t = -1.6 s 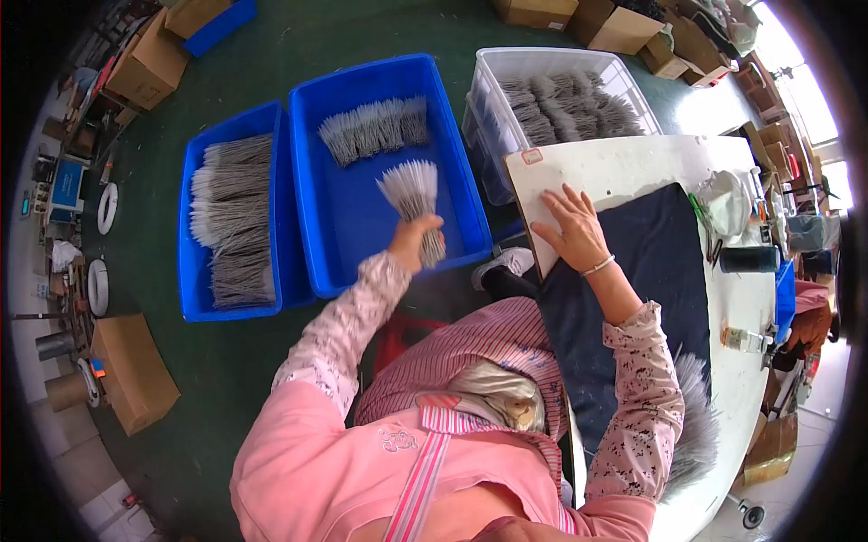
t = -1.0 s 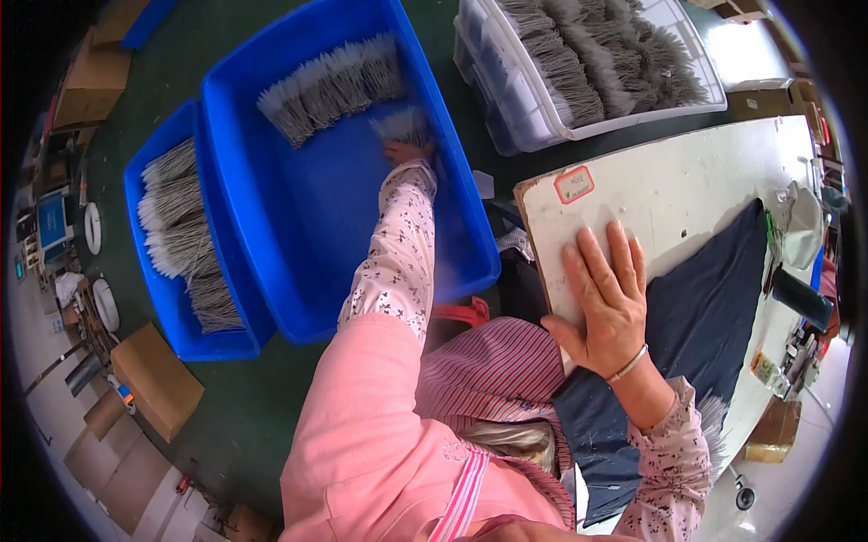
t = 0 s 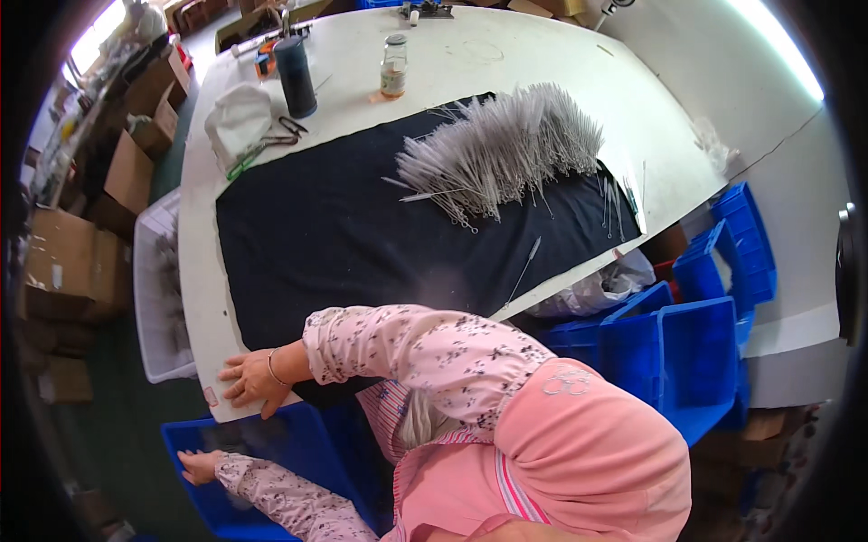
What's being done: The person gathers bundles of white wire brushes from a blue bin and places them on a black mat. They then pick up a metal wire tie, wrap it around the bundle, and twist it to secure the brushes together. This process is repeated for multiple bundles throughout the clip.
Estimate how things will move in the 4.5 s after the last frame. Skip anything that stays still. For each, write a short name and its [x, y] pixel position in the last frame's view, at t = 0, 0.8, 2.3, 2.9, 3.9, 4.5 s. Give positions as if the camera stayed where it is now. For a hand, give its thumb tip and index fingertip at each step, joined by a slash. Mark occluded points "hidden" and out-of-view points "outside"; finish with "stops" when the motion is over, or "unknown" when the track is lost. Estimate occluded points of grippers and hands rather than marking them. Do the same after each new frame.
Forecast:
bundle of white wire brushes: [431, 176] [431, 176] [421, 169] [402, 178] [398, 195] [394, 255]
left hand: [176, 449]/[182, 463] [395, 171]/[369, 194] [427, 164]/[430, 165] [413, 171]/[409, 172] [413, 201]/[409, 199] [421, 269]/[416, 254]
right hand: [269, 419]/[239, 409] [460, 179]/[463, 159] [465, 191]/[465, 161] [462, 201]/[456, 191] [443, 203]/[428, 186] [435, 248]/[409, 232]

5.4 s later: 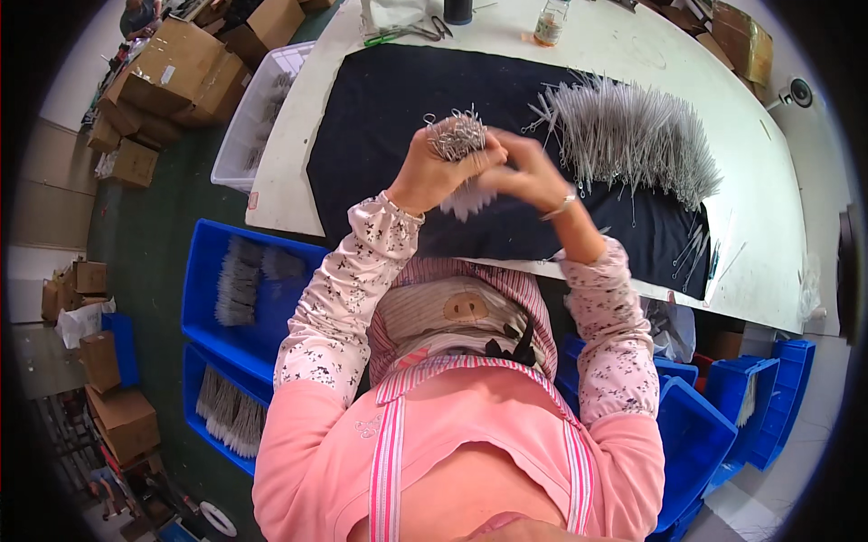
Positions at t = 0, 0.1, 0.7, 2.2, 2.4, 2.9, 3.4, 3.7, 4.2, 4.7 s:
bundle of white wire brushes: [461, 163] [469, 163] [458, 178] [452, 183] [453, 187] [448, 168] [440, 165] [444, 164] [456, 157] [454, 161]
left hand: [494, 160]/[491, 151] [497, 170]/[495, 150] [472, 158]/[472, 137] [499, 227]/[485, 211] [489, 215]/[486, 203] [478, 211]/[481, 203] [469, 197]/[470, 193] [466, 195]/[465, 188] [464, 188]/[467, 183] [467, 189]/[455, 185]
right hand: [479, 176]/[473, 128] [493, 173]/[495, 93] [421, 148]/[434, 141] [459, 212]/[447, 215] [487, 209]/[478, 204] [488, 166]/[479, 166] [476, 163]/[476, 165] [474, 163]/[469, 166] [471, 169]/[469, 163] [481, 161]/[479, 157]

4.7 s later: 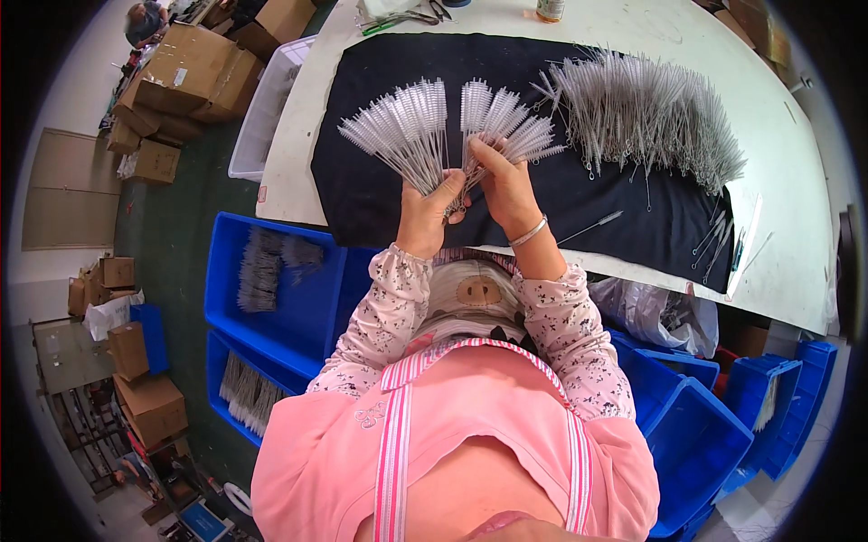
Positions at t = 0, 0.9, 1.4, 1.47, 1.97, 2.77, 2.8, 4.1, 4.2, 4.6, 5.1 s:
bundle of white wire brushes: [448, 145] [454, 143] [454, 145] [454, 144] [461, 144] [473, 146] [473, 146] [527, 227] [542, 229] [570, 231] [525, 130]
single white wire brush: hidden hidden hidden hidden hidden hidden hidden [529, 173] [554, 169] [739, 222] hidden
left hand: [461, 173]/[451, 169] [451, 167]/[460, 169] [467, 173]/[463, 168] [462, 168]/[462, 167] [466, 166]/[458, 163] [473, 174]/[473, 167] [472, 174]/[473, 166] [510, 273]/[522, 247] [523, 282]/[537, 253] [547, 282]/[560, 261] [542, 186]/[541, 181]
right hand: [476, 143]/[474, 140] [467, 148]/[467, 139] [465, 155]/[466, 148] [468, 155]/[468, 147] [485, 148]/[480, 137] [492, 158]/[487, 142] [492, 157]/[487, 142] [542, 152]/[530, 146] [563, 144]/[561, 140] [757, 212]/[757, 217] [713, 166]/[703, 165]

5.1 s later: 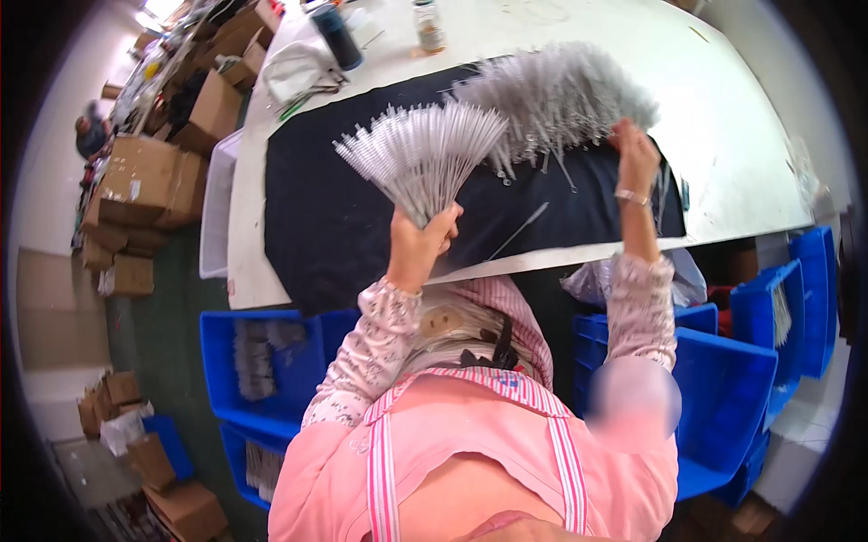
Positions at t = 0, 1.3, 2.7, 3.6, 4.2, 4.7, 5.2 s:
bundle of white wire brushes: [422, 165] [401, 203] [369, 218] [360, 217] [372, 227] [372, 214] [368, 214]
left hand: [452, 208]/[452, 204] [442, 251]/[452, 248] [417, 249]/[416, 237] [402, 243]/[397, 218] [427, 262]/[425, 235] [408, 247]/[408, 224] [403, 242]/[405, 219]
right hand: [622, 121]/[614, 126] [402, 245]/[383, 221] [400, 211]/[393, 205] [392, 203]/[393, 203] [376, 214]/[354, 171] [394, 180]/[397, 133] [400, 205]/[397, 196]

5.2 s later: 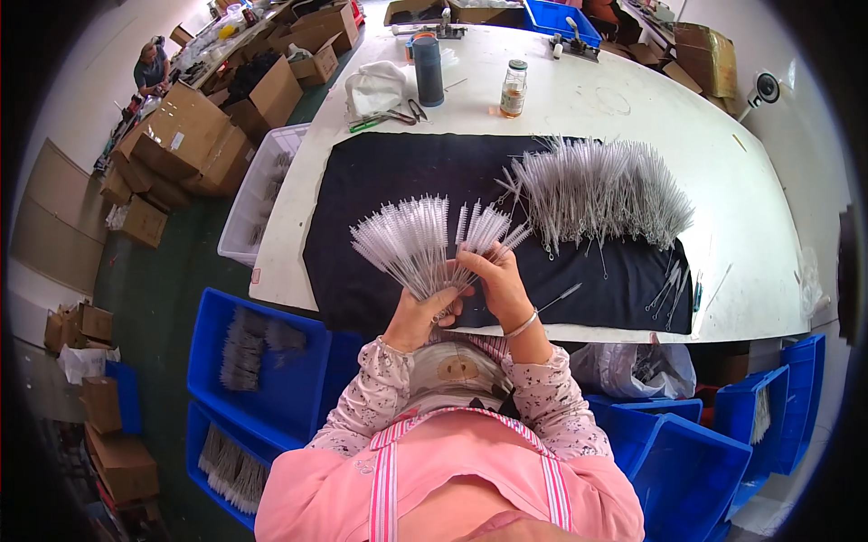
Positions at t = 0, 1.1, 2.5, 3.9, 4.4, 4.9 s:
bundle of white wire brushes: [430, 253] [433, 250] [442, 252] [444, 256] [447, 256] [458, 266]
left hand: [455, 289]/[459, 268] [451, 278]/[454, 266] [442, 271]/[454, 277] [453, 278]/[452, 283] [456, 281]/[462, 279] [468, 308]/[472, 286]
right hand: [463, 254]/[461, 246] [461, 251]/[458, 247] [454, 260]/[453, 254] [466, 258]/[462, 251] [476, 261]/[470, 248] [481, 269]/[473, 256]

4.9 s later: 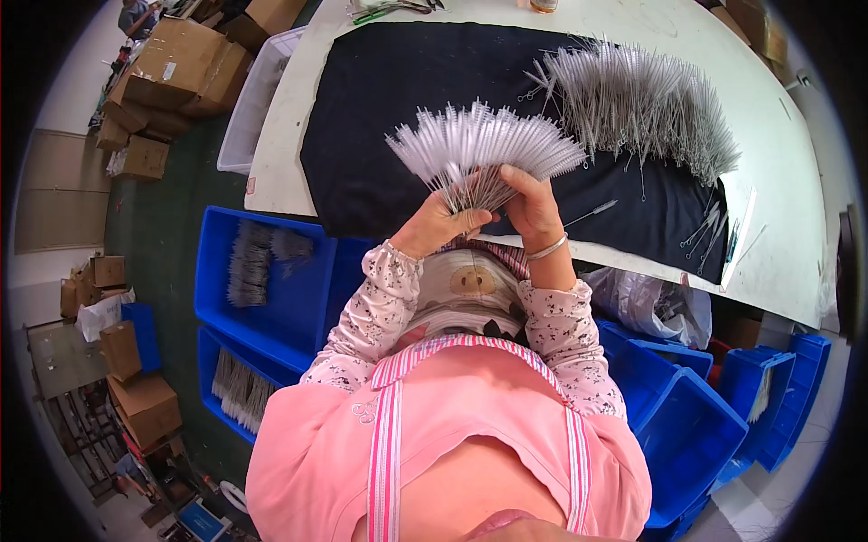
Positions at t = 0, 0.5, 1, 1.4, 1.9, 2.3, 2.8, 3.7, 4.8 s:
bundle of white wire brushes: [477, 163] [452, 154] [448, 151] [444, 149] [444, 149] [446, 148] [427, 148] [444, 150] [478, 147]
left hand: [488, 214]/[494, 187] [486, 210]/[487, 171] [476, 196]/[475, 168] [475, 198]/[467, 165] [475, 191]/[466, 165] [479, 194]/[473, 169] [464, 184]/[455, 166] [482, 198]/[484, 181] [495, 216]/[496, 205]
right hand: [506, 168]/[496, 153] [499, 148]/[492, 133] [489, 143]/[492, 123] [481, 155]/[478, 142] [476, 151]/[479, 142] [474, 146]/[470, 143] [481, 139]/[474, 134] [475, 151]/[475, 135] [453, 163]/[462, 159]

